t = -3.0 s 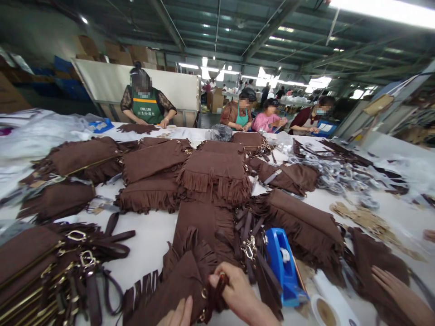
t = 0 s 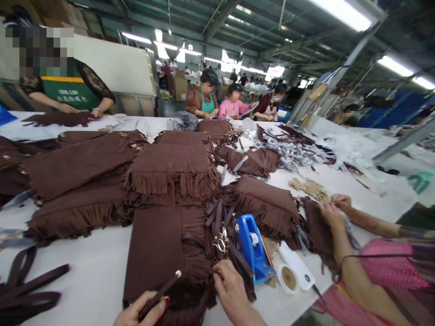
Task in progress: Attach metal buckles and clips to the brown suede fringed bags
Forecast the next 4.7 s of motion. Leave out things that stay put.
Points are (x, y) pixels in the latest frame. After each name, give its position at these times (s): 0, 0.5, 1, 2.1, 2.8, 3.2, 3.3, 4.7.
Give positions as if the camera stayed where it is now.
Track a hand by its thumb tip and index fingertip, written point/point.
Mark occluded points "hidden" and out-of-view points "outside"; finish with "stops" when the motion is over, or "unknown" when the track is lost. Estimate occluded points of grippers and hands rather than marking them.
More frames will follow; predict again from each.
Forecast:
brown wrist strap with metal clip: hidden (231, 252) (202, 302) (175, 313) hidden hidden hidden hidden
right hand: (217, 275)/(212, 275) (227, 241)/(227, 243) (194, 286)/(194, 297) (179, 316)/(172, 306) (186, 308)/(179, 311) (179, 306)/(173, 309) (179, 307)/(173, 308) (192, 295)/(189, 298)

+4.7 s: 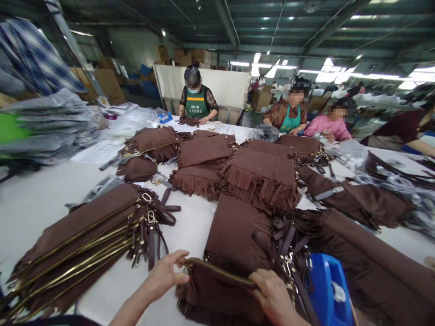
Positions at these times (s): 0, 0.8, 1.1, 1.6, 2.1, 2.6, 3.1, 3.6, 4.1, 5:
brown suede fringed bag: (219, 294) (207, 286) (201, 298) (210, 299) (215, 303) (216, 303) (218, 303) (211, 306) (212, 308) (215, 316)
left hand: (189, 275)/(192, 259) (193, 263)/(200, 258) (194, 273)/(187, 252) (193, 274)/(193, 254) (203, 266)/(209, 274) (200, 265)/(207, 275) (195, 280)/(202, 266) (202, 268)/(212, 275) (207, 277)/(216, 305) (204, 297)/(207, 278)

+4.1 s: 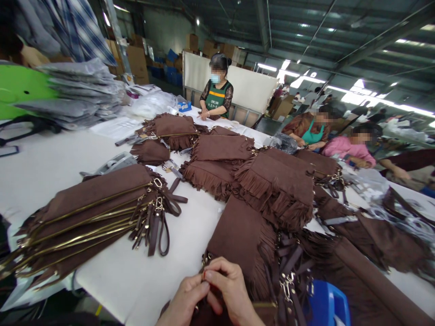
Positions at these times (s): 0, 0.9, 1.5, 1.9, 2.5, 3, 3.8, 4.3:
brown suede fringed bag: (214, 314) (215, 322) stops
left hand: (213, 281)/(217, 311) (203, 298)/(209, 279) (191, 296)/(204, 271) (190, 298)/(204, 273) (190, 299)/(205, 276) (191, 288)/(202, 275) (193, 287)/(203, 272) (195, 286)/(203, 273)
right hand: (207, 274)/(207, 281) (214, 288)/(209, 295) (213, 292)/(206, 301) (215, 292)/(214, 305) (215, 291)/(212, 302) (213, 293)/(212, 303) (214, 286)/(212, 297) (206, 283)/(208, 299)

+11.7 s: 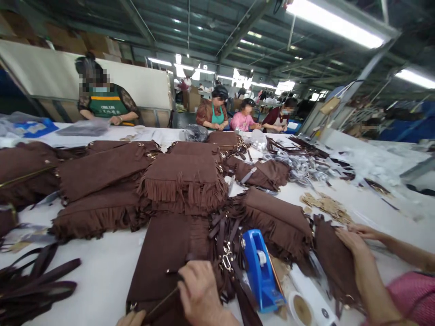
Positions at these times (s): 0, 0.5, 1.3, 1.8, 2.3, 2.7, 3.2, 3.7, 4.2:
brown suede fringed bag: (178, 310) (167, 319) outside outside outside outside outside outside outside
brown wrist strap with metal clip: hidden (233, 267) (212, 294) (190, 318) outside outside (215, 286) (205, 291) (206, 292)
right hand: (185, 282)/(182, 276) (225, 240)/(228, 241) (221, 286)/(218, 295) (193, 322)/(188, 294) outside/(182, 310) outside/(195, 325) (216, 284)/(210, 282) (209, 293)/(203, 286) (210, 294)/(204, 285)

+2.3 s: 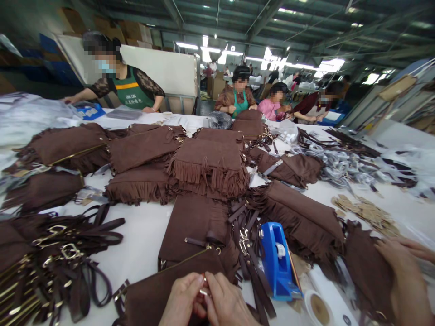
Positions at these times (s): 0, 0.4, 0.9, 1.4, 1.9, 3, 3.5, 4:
brown suede fringed bag: (170, 292) (170, 292) (187, 287) (190, 286) (187, 290) (173, 317) (156, 318) outside
brown wrist strap with metal clip: (207, 294) (212, 301) (232, 265) (222, 266) (223, 267) hidden hidden hidden
left hand: (205, 274)/(207, 288) (213, 279)/(211, 299) (210, 262)/(215, 258) (212, 263)/(215, 267) (213, 263)/(214, 268) (183, 295)/(188, 300) (139, 276)/(146, 279) (163, 273)/(164, 257)
right hand: (209, 294)/(203, 276) (218, 297)/(213, 291) (233, 263)/(227, 260) (225, 269)/(220, 261) (226, 269)/(221, 261) (224, 293)/(215, 271) unknown

